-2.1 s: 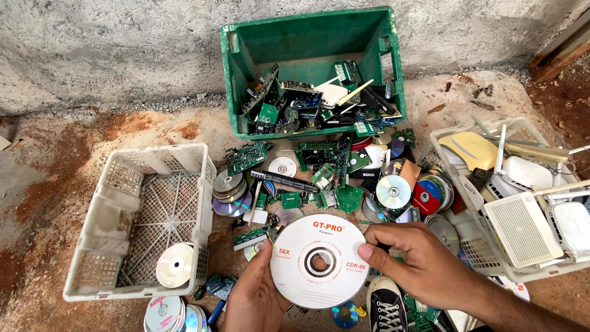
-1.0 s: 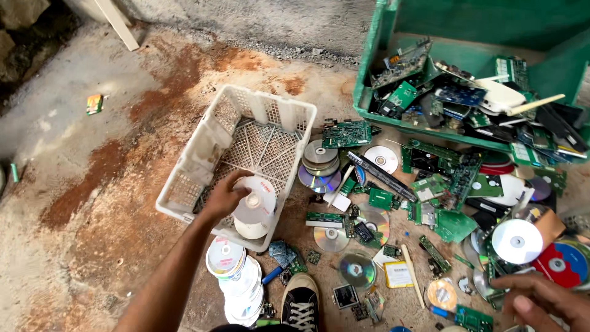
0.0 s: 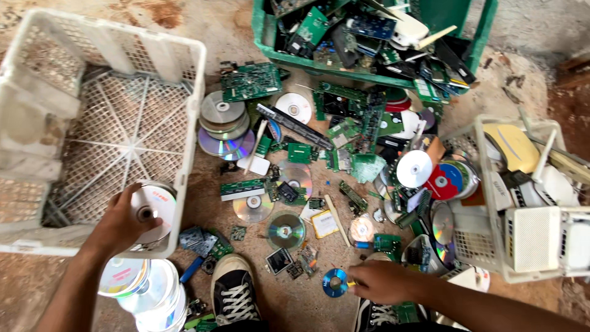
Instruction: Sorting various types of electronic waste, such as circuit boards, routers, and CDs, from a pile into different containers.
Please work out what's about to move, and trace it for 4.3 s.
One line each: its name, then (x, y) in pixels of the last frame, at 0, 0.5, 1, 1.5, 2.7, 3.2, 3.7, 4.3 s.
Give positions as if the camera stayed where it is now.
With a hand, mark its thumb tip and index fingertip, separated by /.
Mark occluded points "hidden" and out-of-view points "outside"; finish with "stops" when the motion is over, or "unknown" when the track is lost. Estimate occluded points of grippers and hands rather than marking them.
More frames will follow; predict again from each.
white GT-PRO CD: (147, 213) (143, 211) (135, 213) (145, 210) (145, 210) (145, 210) (145, 210) hidden
colorful cartoon-printed disc: (414, 169) (414, 165) (413, 168) (423, 158) outside (433, 321) (145, 176) (137, 209)
left hand: (160, 223)/(141, 186) (155, 222)/(133, 183) (146, 226)/(125, 186) (174, 193)/(165, 168) (453, 325)/(435, 292) outside/(446, 288) (137, 182)/(113, 147) (123, 211)/(116, 188)
right hand: (352, 287)/(352, 284) (391, 181)/(401, 173) (395, 178)/(415, 171) (410, 171)/(413, 169) outside (550, 310)/(496, 301) (486, 255)/(454, 242) (444, 268)/(417, 258)

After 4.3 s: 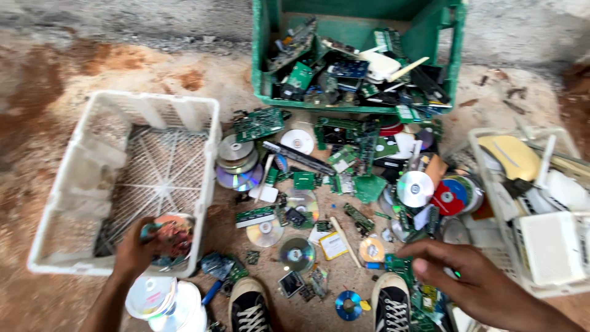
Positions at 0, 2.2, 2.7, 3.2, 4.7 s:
pale gray Gotech CD-R: (415, 189) (418, 189) (422, 191) (468, 265) outside
right hand: (415, 265)/(395, 259) (402, 206)/(415, 195) (416, 193)/(410, 192) (521, 271)/(441, 250) (481, 309)/(491, 330)

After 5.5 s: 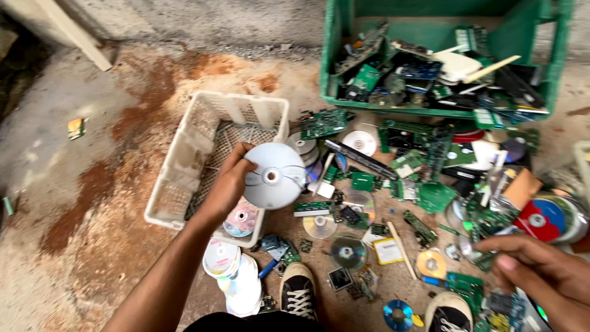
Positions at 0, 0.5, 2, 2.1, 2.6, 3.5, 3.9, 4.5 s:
pale gray Gotech CD-R: (273, 175) (229, 214) (245, 216) stops
small dark green circuit board: (419, 227) (419, 227) (419, 227) (419, 227) (419, 227) (416, 224) (454, 228) outside
left hand: (251, 166)/(255, 162) (220, 203)/(220, 195) (250, 195)/(246, 184) (264, 191)/(263, 180) (341, 329)/(331, 305) (344, 314)/(325, 285) (333, 299)/(337, 278) outside/(448, 293)
right hand: (501, 259)/(475, 247) (492, 252)/(476, 243) (455, 300)/(436, 284) (466, 309)/(447, 289) (504, 292)/(499, 293) (439, 252)/(428, 230) (440, 242)/(446, 239) outside/(480, 331)

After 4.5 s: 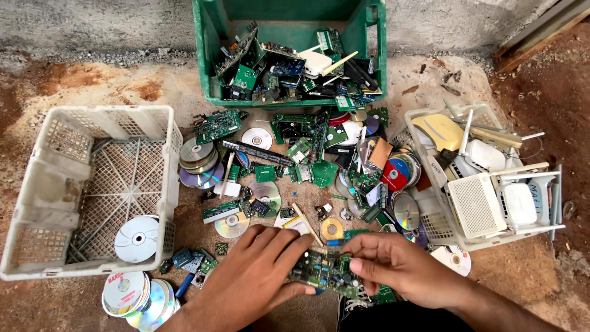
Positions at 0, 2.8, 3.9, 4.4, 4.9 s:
small dark green circuit board: (327, 272) (291, 61) stops
long green circuit board with red wires: (320, 136) (320, 136) (320, 136) (321, 137) (336, 167)
left hand: (312, 291)/(309, 242) (302, 215)/(293, 207) unknown
right hand: (351, 267)/(339, 263) (362, 277)/(340, 255) (315, 162)/(322, 167) (315, 153)/(322, 152) (357, 173)/(350, 181)

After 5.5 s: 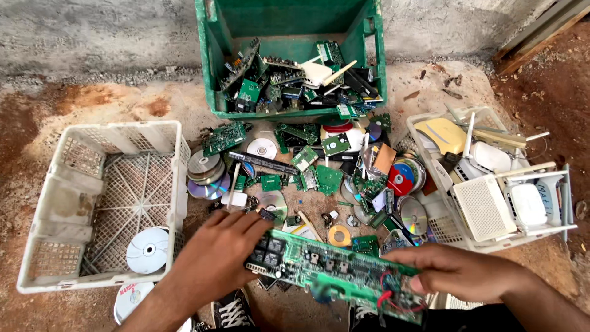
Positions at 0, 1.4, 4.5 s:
long green circuit board with red wires: (334, 273) (320, 228) (298, 65)
white router with two antennas: (316, 73) (316, 73) (328, 104)
left hand: (257, 282)/(272, 226) (265, 263)/(263, 210) (275, 214)/(267, 200)
right hand: (413, 280)/(384, 257) (384, 215)/(370, 200) (360, 116)/(356, 114)

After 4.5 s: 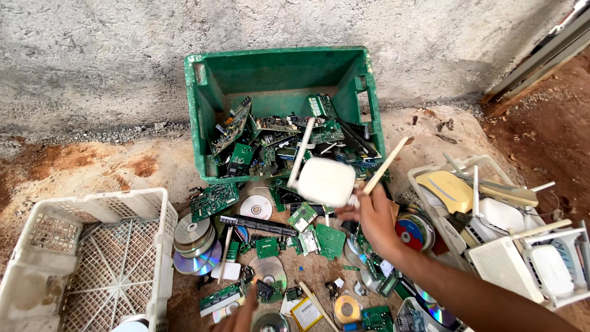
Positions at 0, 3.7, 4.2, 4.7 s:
white router with two antennas: (325, 182) (533, 227) stops
rectangular copper-colored plate: hidden (385, 211) (368, 235) outside
right hand: (361, 193)/(357, 189) (377, 213)/(400, 211) (378, 230)/(371, 235) (410, 324)/outside

